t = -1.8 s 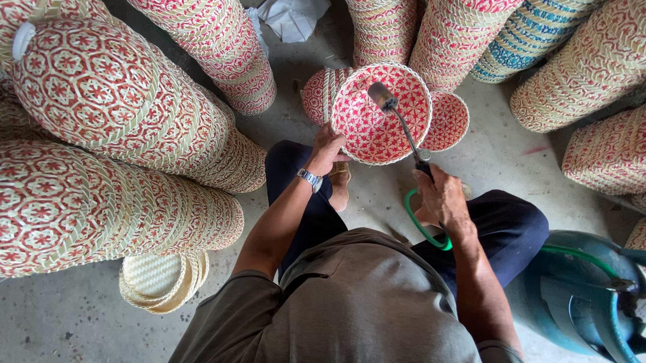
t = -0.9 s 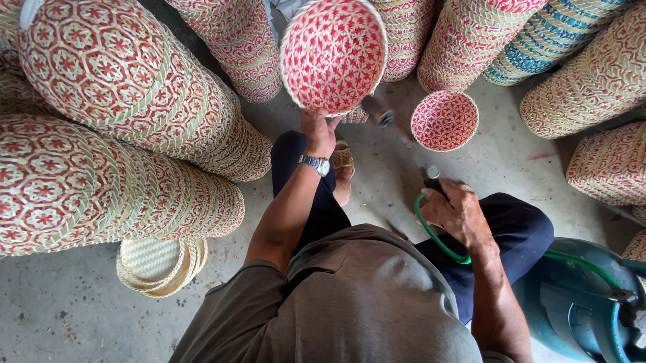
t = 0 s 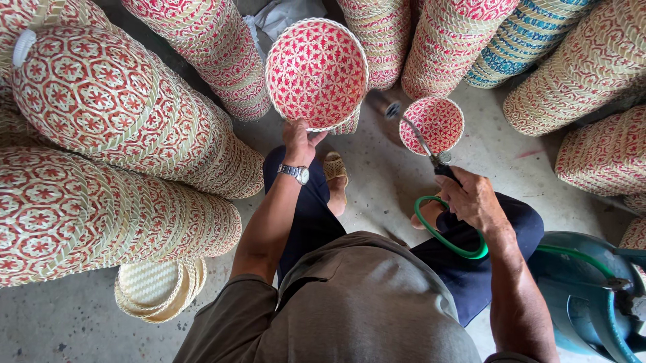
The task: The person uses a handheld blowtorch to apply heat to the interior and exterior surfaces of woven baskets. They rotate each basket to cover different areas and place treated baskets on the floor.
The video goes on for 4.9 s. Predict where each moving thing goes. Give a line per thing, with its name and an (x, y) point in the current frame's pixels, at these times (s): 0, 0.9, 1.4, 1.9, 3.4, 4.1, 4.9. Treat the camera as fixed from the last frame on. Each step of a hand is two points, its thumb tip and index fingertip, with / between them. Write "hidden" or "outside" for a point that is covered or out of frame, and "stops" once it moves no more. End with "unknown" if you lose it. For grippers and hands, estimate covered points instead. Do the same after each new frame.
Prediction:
gas blowtorch with green hose: (428, 151) (394, 136) (442, 139) (445, 148) (462, 144) (455, 131) hidden
red patterned woven basket: (317, 75) (373, 91) (354, 79) (347, 73) (339, 70) (322, 70) (334, 72)
left hand: (308, 122)/(304, 110) (343, 130)/(339, 114) (325, 115)/(316, 99) (316, 105)/(311, 96) (298, 56)/(296, 37) (316, 35)/(320, 20) (315, 61)/(312, 57)
right hand: (440, 179)/(442, 186) (406, 165)/(411, 165) (444, 171)/(443, 183) (446, 181)/(446, 198) (469, 171)/(465, 189) (472, 166)/(467, 183) unknown

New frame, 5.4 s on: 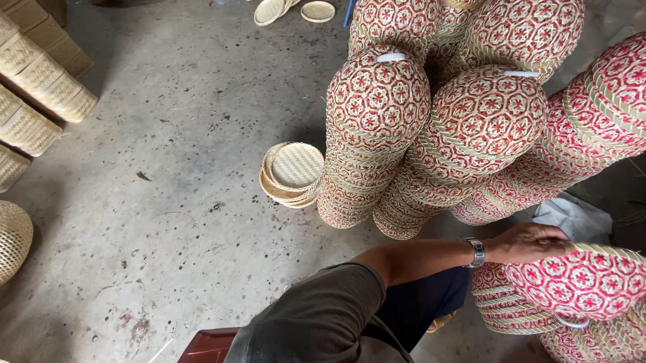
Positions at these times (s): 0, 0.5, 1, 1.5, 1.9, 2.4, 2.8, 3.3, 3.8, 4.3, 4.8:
red patterned woven basket: (580, 282) (576, 229) (579, 234) (585, 226) (593, 224) (594, 233) (598, 252) (594, 251) (574, 242) (581, 236) outside
left hand: (564, 251)/(571, 249) (547, 185)/(536, 193) (545, 174)/(546, 185) (524, 177)/(549, 187) (522, 187)/(547, 194) (533, 183)/(553, 190) (558, 200)/(552, 210) (554, 227)/(558, 234) (524, 206)/(538, 211) (530, 195)/(543, 193) outside

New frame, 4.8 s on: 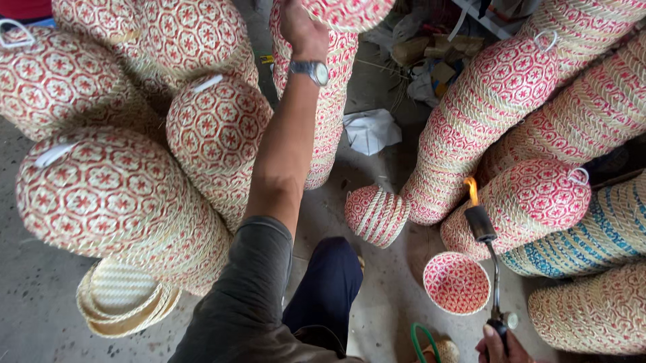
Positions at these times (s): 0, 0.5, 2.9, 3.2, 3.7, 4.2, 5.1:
gas blowtorch with green hose: (496, 292) (481, 275) (526, 286) (538, 309) outside (597, 355) (492, 350)
red patterned woven basket: (345, 10) (321, 9) hidden hidden hidden hidden hidden
red patterned woven basket: (456, 283) (456, 283) (456, 283) (456, 283) (460, 275) (446, 267) (417, 235)
left hand: outside outside/(274, 1) (392, 130)/(390, 114) (413, 277)/(416, 266) (450, 264)/(439, 238) (427, 267)/(425, 263) (377, 224)/(385, 198)
right hand: (488, 322)/(485, 334) (470, 298)/(470, 305) (510, 321)/(506, 314) (520, 334)/(520, 323) outside outside outside

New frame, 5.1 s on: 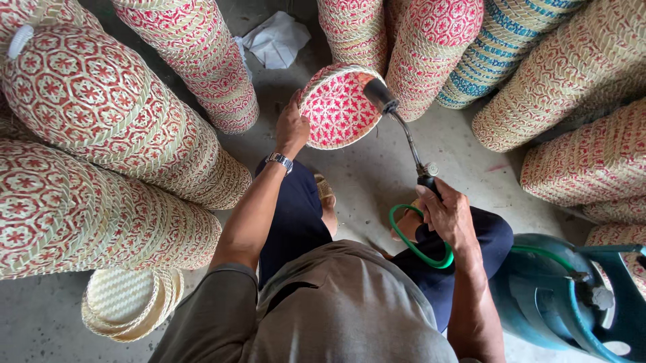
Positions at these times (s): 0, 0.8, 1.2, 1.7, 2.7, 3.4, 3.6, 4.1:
gas blowtorch with green hose: (415, 156) (419, 159) (402, 153) (403, 160) (433, 114) (378, 160) (383, 150) (387, 151)
red patterned woven basket: (341, 107) (350, 93) (352, 93) (336, 87) (376, 162) (358, 115) (360, 118) (344, 96)
left hand: (303, 116)/(296, 88) (311, 110)/(310, 93) (327, 127)/(320, 115) (319, 122)/(308, 110) (334, 148)/(331, 135) (325, 143)/(326, 128) (330, 148)/(329, 133) (323, 138)/(313, 123)
right hand: (421, 187)/(423, 199) (421, 184)/(422, 203) (402, 183)/(406, 195) (406, 182)/(410, 191) (422, 152)/(437, 153) (388, 186)/(394, 181) (385, 175)/(393, 175) (386, 176)/(392, 177)

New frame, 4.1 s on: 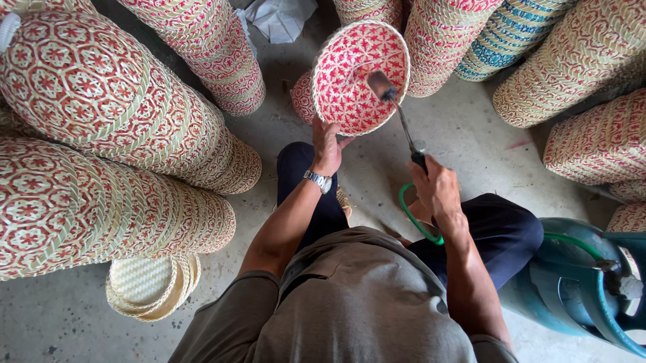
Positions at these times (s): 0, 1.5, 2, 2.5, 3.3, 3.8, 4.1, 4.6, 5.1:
gas blowtorch with green hose: (410, 139) (446, 143) (455, 128) (469, 149) (457, 141) (462, 138) (460, 140) (430, 151) (454, 153)
red patterned woven basket: (361, 78) (352, 66) (355, 80) (351, 82) (358, 76) (345, 79) (337, 76) (330, 60) (332, 61)
left hand: (339, 125)/(328, 108) (310, 52)/(310, 52) (325, 50)/(316, 42) (340, 43)/(346, 12) (353, 67)/(352, 50) (305, 65)/(309, 65) (278, 68)/(289, 61) (282, 71)/(288, 66) (279, 59)/(284, 57)
right hand: (409, 168)/(415, 168) (456, 171)/(460, 189) (461, 163)/(462, 183) (479, 185)/(476, 205) (465, 176)/(466, 197) (474, 166)/(471, 185) (473, 169)/(471, 188) (448, 180)/(451, 199) (469, 184)/(471, 203)

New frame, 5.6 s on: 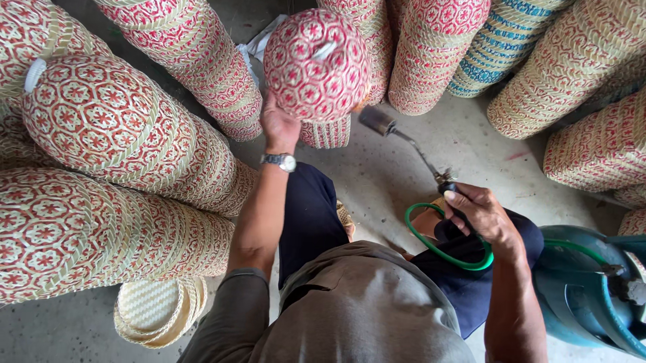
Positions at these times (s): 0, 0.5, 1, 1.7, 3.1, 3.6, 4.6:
gas blowtorch with green hose: (428, 164) (432, 145) (452, 122) (468, 129) (414, 96) (416, 96) (431, 93)
red patterned woven basket: (317, 66) (327, 74) (339, 94) (286, 86) (261, 142) stops
short stack of nested red woven baskets: (325, 132) (325, 132) (325, 132) (325, 132) (291, 74) (318, 69) (350, 97)
left hand: (267, 92)/(279, 77) (290, 90)/(296, 87) (305, 90)/(313, 92) (245, 110)/(255, 99) (312, 109)/(291, 88) (323, 108)/(296, 81) (354, 136)/(361, 96)
right hand: (446, 192)/(449, 211) (447, 177)/(448, 195) (465, 151)/(465, 171) (472, 161)/(468, 172) (420, 124)/(417, 124) (422, 118)/(418, 120) (433, 115)/(431, 129)

